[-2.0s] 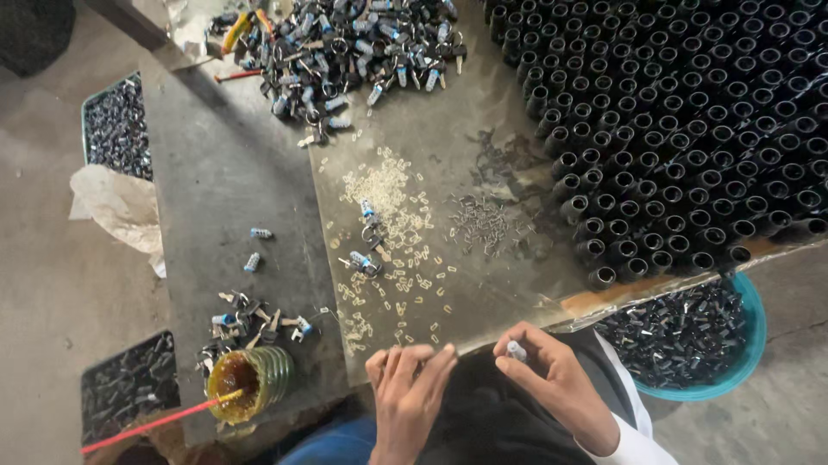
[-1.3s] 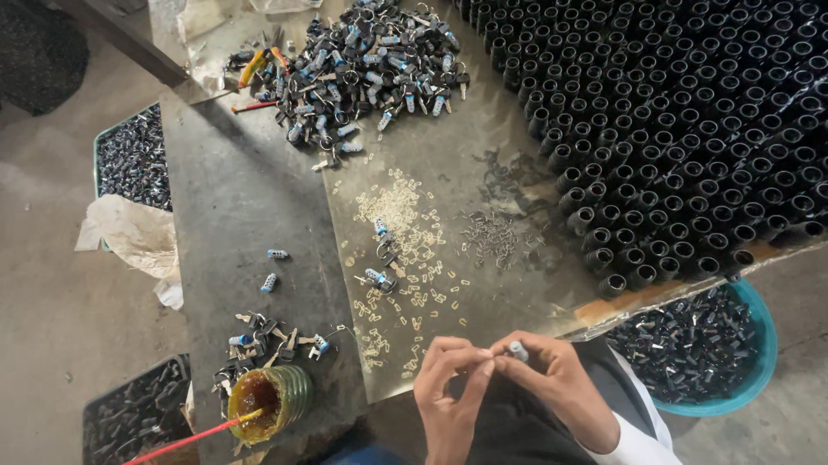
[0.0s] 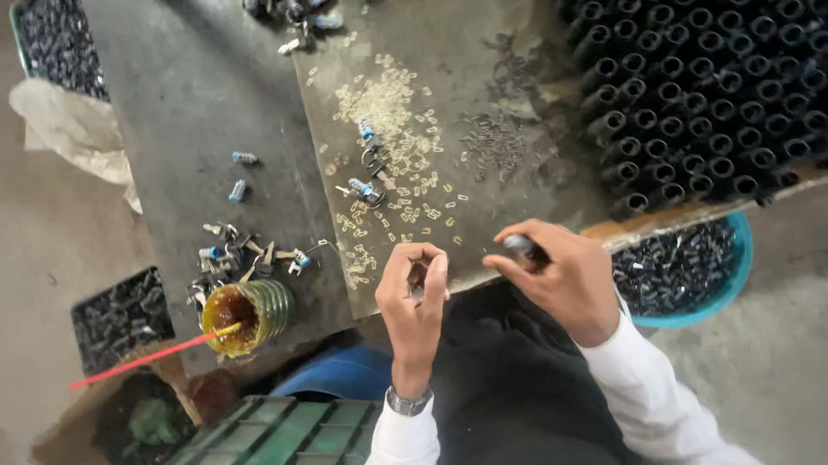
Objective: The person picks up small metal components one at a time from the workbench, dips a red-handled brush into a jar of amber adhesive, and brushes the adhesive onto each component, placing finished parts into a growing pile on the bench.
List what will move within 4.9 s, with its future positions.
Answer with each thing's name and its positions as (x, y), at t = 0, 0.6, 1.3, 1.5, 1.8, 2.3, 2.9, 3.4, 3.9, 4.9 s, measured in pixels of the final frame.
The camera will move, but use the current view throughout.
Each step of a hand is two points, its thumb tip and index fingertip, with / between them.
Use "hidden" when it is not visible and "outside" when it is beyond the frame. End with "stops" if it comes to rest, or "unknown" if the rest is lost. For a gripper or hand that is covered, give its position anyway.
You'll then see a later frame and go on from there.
red-handled brush: (155, 357) (155, 357) (155, 357) (155, 357) (155, 357) (155, 357) (155, 357) (145, 366) (137, 391) (406, 282)
grey and blue lock cylinder with keys: (520, 247) (531, 275) (524, 282) (524, 280) (524, 279) (511, 288) (482, 295) (464, 321) (463, 286) (488, 287)
left hand: (439, 258)/(439, 261) (508, 284)/(504, 272) (512, 288)/(509, 278) (511, 287)/(506, 278) (514, 286)/(504, 285) (499, 306)/(472, 269) (178, 387)/(161, 381) (130, 362)/(144, 356) (123, 385)/(132, 382) (348, 296)/(364, 294)
right hand: (501, 260)/(507, 239) (533, 292)/(518, 263) (528, 296)/(548, 287) (529, 295)/(546, 287) (530, 290)/(545, 288) (521, 297)/(535, 287) (496, 301)/(497, 279) (477, 325)/(476, 302) (473, 284)/(481, 269) (493, 301)/(506, 279)

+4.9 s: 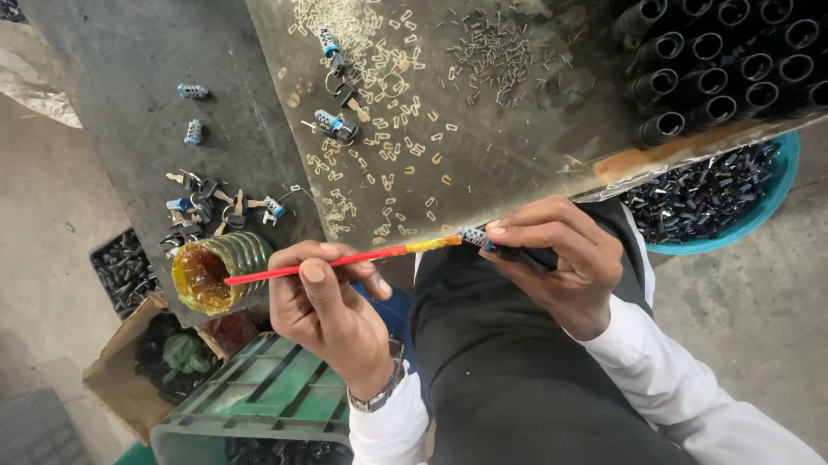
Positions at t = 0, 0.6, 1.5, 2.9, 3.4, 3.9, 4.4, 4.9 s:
red-handled brush: (343, 261) (307, 279) outside stops
grey and blue lock cylinder with keys: (333, 123) (333, 123) (335, 127) (577, 218) (542, 216) (523, 220) (516, 224) (524, 227)
grey and blue lock cylinder with keys: (330, 46) (330, 46) (330, 46) (330, 46) (370, 92) (384, 117) (378, 124) (374, 125)
left hand: (304, 262)/(330, 255) (273, 281)/(298, 266) (345, 158)/(312, 124) (373, 111)/(316, 42) (386, 132)/(379, 116) (383, 140)/(364, 105) (370, 144)/(360, 136) (366, 148)/(336, 125)
right hand: (485, 252)/(498, 229) (482, 252)/(495, 232) (656, 197)/(686, 162) (572, 229)/(553, 245) (558, 230)/(534, 241) (526, 235)/(507, 230) (520, 240)/(503, 231) (521, 248)/(515, 237)

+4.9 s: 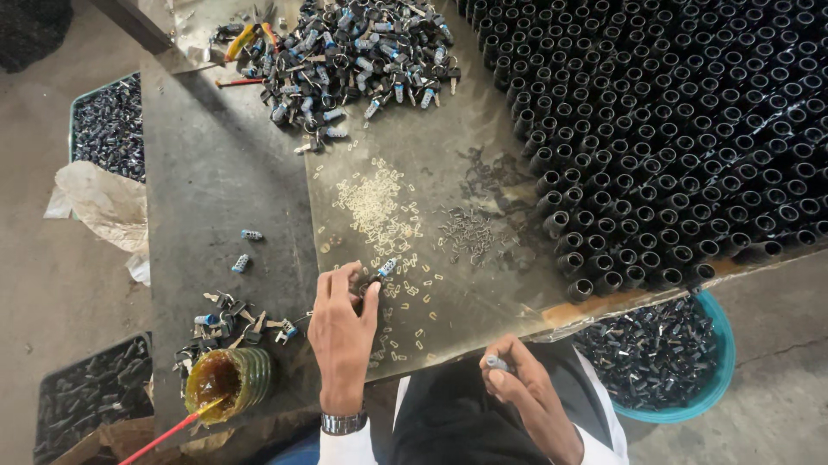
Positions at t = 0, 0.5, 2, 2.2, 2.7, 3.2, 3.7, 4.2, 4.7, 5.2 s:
grey and blue lock cylinder with keys: (495, 363) (488, 368) (472, 371) (471, 371) (487, 370) (493, 365) (499, 360) (496, 359) (489, 365) (482, 364)
left hand: (375, 286)/(356, 268) (375, 289)/(361, 274) (374, 292)/(364, 282) (375, 293)/(364, 282) (374, 298)/(355, 274) (413, 313)/(415, 299) (467, 350)/(453, 320) (455, 369)/(451, 357) (475, 364)/(474, 350) (471, 367)/(467, 351)
right hand: (492, 376)/(488, 368) (492, 369)/(486, 374) (477, 377)/(469, 375) (474, 378)/(466, 375) (502, 374)/(487, 368) (497, 378)/(493, 367) (513, 369)/(498, 361) (508, 373)/(510, 364) (496, 381)/(502, 370) (489, 383)/(494, 368)

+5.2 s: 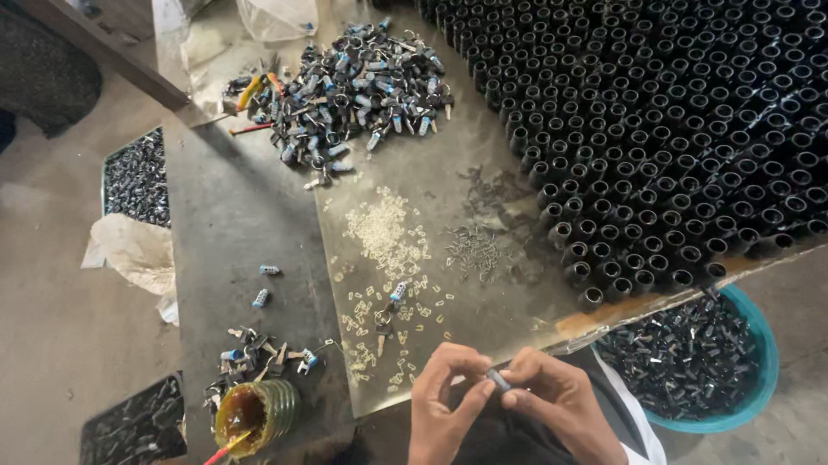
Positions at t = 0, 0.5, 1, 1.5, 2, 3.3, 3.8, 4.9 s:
red-handled brush: (226, 450) (226, 450) outside (202, 449) (382, 375) outside stops
grey and blue lock cylinder with keys: (499, 381) (482, 389) (468, 393) (473, 377) (501, 359) hidden hidden hidden
grey and blue lock cylinder with keys: (397, 294) (397, 294) (397, 294) (397, 294) (397, 294) (397, 294) (427, 310) (538, 396)
left hand: (488, 384)/(482, 368) (361, 417)/(354, 401) (205, 444)/(205, 441) (208, 448)/(214, 440) (364, 379)/(375, 370) outside (426, 319)/(415, 310) (464, 395)/(458, 385)
right hand: (509, 400)/(513, 384) (494, 403)/(496, 390) (480, 409)/(481, 393) (483, 390)/(485, 382) (515, 376)/(518, 366) (631, 348)/(635, 327) (547, 399)/(538, 365) (515, 403)/(511, 409)

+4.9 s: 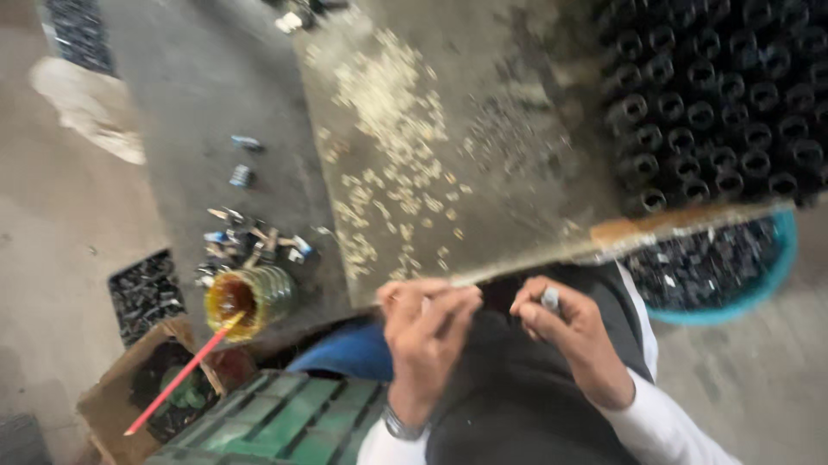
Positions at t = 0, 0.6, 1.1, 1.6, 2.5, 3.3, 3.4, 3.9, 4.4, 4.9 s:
grey and blue lock cylinder with keys: (550, 300) (560, 265) (526, 254) (524, 222) (607, 229) (513, 284) (514, 284) (522, 290) (514, 284) (491, 282)
left hand: (473, 302)/(467, 293) (503, 294)/(504, 286) (478, 256)/(476, 254) (437, 250)/(436, 251) (470, 263)/(464, 254) (491, 294)/(483, 285) (493, 294)/(485, 284) (507, 292)/(500, 283) (504, 293)/(493, 285) (244, 369)/(211, 368)
right hand: (526, 308)/(519, 312) (526, 280)/(520, 274) (499, 260)/(502, 244) (506, 235)/(513, 219) (608, 250)/(588, 260) (519, 299)/(499, 282) (516, 302)/(509, 279) (522, 304)/(533, 276) (523, 296)/(525, 277) (497, 299)/(505, 266)

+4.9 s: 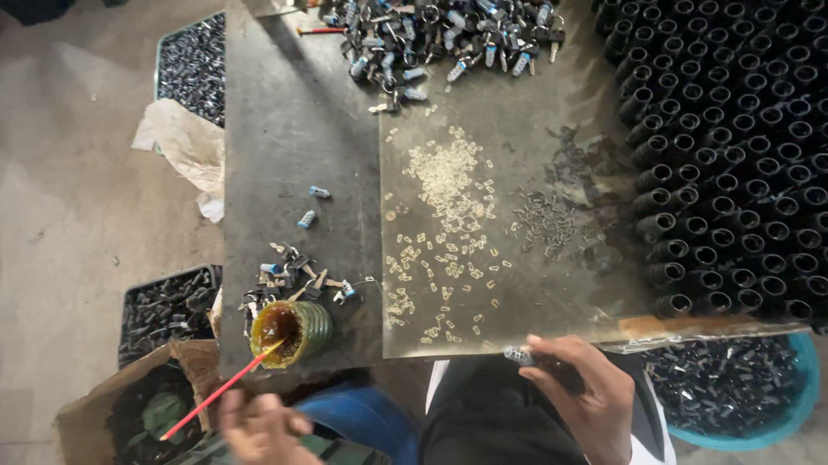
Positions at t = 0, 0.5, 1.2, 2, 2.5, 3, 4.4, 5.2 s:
red-handled brush: (221, 390) (204, 394) (427, 336) (403, 344) (310, 342) stops
grey and blue lock cylinder with keys: (519, 355) (509, 351) (547, 338) (546, 345) hidden hidden hidden hidden
left hand: (268, 399)/(236, 392) (160, 415)/(192, 402) (383, 341)/(400, 336) (353, 358)/(366, 347) (212, 405)/(167, 419) (490, 316)/(486, 307) unknown
right hand: (525, 371)/(538, 340) (521, 366)/(525, 347) (555, 359)/(574, 345) (563, 366)/(582, 357) (715, 376)/(734, 361) (678, 358)/(699, 342) (535, 390)/(534, 376) (537, 367)/(541, 358)

